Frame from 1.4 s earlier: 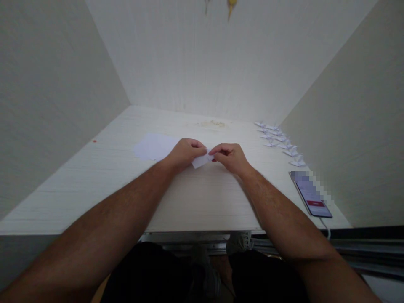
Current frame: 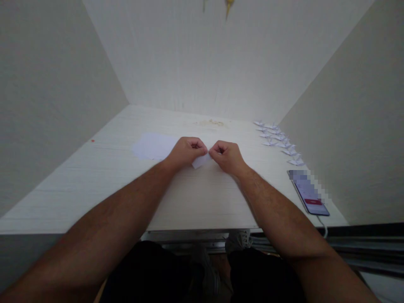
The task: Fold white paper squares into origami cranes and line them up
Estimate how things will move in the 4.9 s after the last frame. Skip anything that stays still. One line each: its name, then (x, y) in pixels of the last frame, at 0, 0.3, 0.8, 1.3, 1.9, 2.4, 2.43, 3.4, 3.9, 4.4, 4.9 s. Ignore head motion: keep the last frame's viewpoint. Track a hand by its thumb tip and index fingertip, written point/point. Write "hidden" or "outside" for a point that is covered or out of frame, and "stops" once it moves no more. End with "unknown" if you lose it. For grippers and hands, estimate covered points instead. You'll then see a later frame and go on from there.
partly folded white origami paper: (201, 160) (199, 159) (214, 161) (205, 142) (212, 153) (211, 155) (211, 155) (205, 156) (204, 156) (204, 158) (204, 159)
left hand: (209, 152)/(205, 153) (205, 151)/(202, 153) (208, 160)/(202, 162) (203, 145)/(199, 144) (208, 152)/(206, 150) (204, 153)/(204, 153) (204, 153)/(204, 153) (206, 148)/(201, 148) (207, 148)/(203, 148) (208, 151)/(205, 148) (208, 152)/(207, 147)
right hand: (210, 151)/(212, 156) (208, 151)/(213, 155) (213, 145)/(213, 143) (212, 141)/(211, 142) (212, 147)/(212, 149) (211, 150)/(210, 153) (211, 151)/(209, 153) (214, 153)/(207, 151) (211, 153)/(206, 152) (208, 152)/(207, 149) (207, 152)/(212, 156)

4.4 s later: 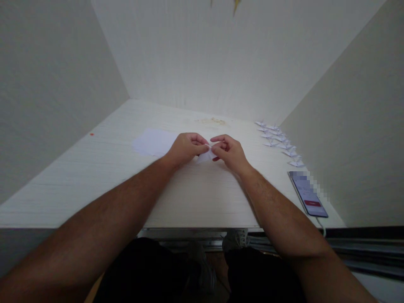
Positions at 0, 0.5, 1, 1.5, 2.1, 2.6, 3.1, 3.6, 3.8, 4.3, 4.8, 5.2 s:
left hand: (211, 149)/(207, 146) (210, 150)/(210, 144) (208, 147)/(207, 142) (207, 149)/(205, 144) (213, 156)/(213, 145) (214, 158)/(213, 146) (215, 160)/(214, 147) (215, 161)/(214, 146) (214, 161)/(214, 147) (212, 155)/(210, 148) (205, 153)/(205, 145) (205, 152)/(203, 145)
right hand: (210, 150)/(210, 147) (209, 150)/(214, 154) (214, 152)/(219, 154) (211, 152)/(217, 156) (212, 151)/(217, 153) (212, 151)/(214, 153) (211, 150)/(215, 155) (208, 149)/(213, 154) (207, 150)/(211, 153) (211, 149)/(213, 153) (209, 150)/(216, 158) (209, 150)/(221, 159)

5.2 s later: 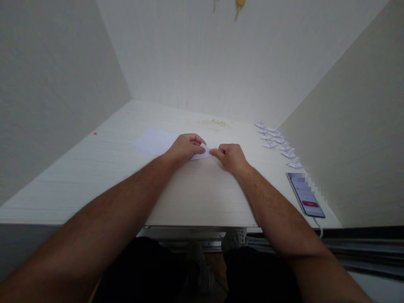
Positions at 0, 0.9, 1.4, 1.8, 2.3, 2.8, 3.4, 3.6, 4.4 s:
partly folded white origami paper: (205, 152) (210, 156) (213, 153) (210, 157) (207, 149) (210, 148) stops
left hand: (206, 152)/(204, 146) (215, 153)/(212, 153) (212, 153)/(206, 156) (214, 153)/(214, 147) (207, 144)/(204, 140) (210, 147)/(210, 144) (215, 154)/(214, 146) (214, 154)/(213, 145) (216, 151)/(215, 146)
right hand: (210, 150)/(222, 159) (214, 146)/(216, 150) (217, 143)/(219, 147) (210, 147)/(212, 149) (211, 149)/(213, 140) stops

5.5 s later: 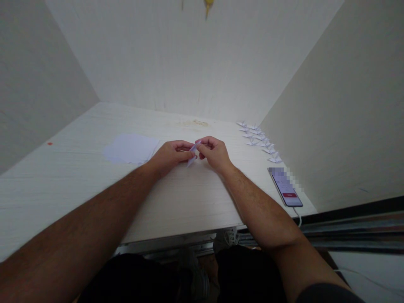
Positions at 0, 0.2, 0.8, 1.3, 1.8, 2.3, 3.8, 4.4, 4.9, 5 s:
partly folded white origami paper: (193, 153) (192, 153) (193, 156) (194, 154) (193, 152) (193, 153) (194, 152) (186, 140) (189, 146) (190, 146)
left hand: (196, 155)/(196, 149) (196, 153)/(191, 148) (198, 152)/(191, 153) (195, 149)/(192, 148) (190, 147)/(189, 142) (191, 147)/(188, 146) (193, 148)/(188, 147) (182, 139)/(177, 136) (196, 149)/(191, 145) (196, 150)/(190, 146)
right hand: (194, 144)/(196, 145) (193, 145)/(196, 145) (192, 148)/(196, 145) (199, 151)/(196, 144) (196, 150)/(195, 144) (197, 148)/(190, 148) (201, 148)/(192, 146) (192, 146)/(199, 144) (196, 146)/(197, 147) (196, 146)/(198, 146)

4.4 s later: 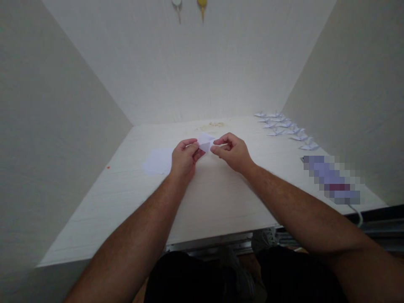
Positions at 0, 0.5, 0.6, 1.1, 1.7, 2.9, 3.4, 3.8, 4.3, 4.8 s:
partly folded white origami paper: (205, 144) (208, 149) (209, 149) (208, 150) (208, 151) (216, 150) (213, 154) (215, 152) (217, 163) (211, 149)
left hand: (201, 144)/(195, 142) (215, 151)/(209, 147) (215, 151)/(209, 148) (215, 151)/(209, 149) (214, 150)/(210, 150) (216, 152)/(211, 157) (209, 147)/(207, 151) (214, 151)/(209, 154) (217, 162)/(214, 165) (210, 149)/(207, 152)
right hand: (211, 148)/(217, 145) (214, 147)/(215, 148) (215, 147)/(217, 147) (215, 147)/(217, 148) (214, 147)/(214, 147) (219, 142)/(222, 145) (216, 146)/(218, 149) (219, 144)/(223, 147) (216, 157)/(218, 159) (205, 153)/(214, 155)

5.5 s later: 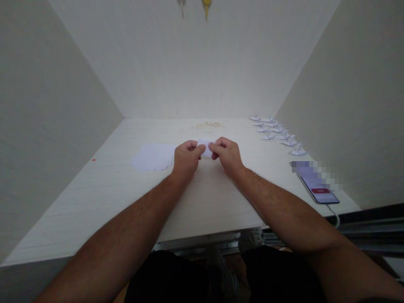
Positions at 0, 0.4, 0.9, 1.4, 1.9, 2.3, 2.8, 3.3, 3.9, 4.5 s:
right hand: (208, 143)/(214, 151) (211, 142)/(214, 148) (208, 150)/(214, 149) (212, 145)/(216, 141) (211, 146)/(212, 143) (211, 147)/(209, 143) (211, 146)/(211, 146) (210, 148)/(208, 145) (211, 152)/(210, 152) (210, 148)/(214, 141)

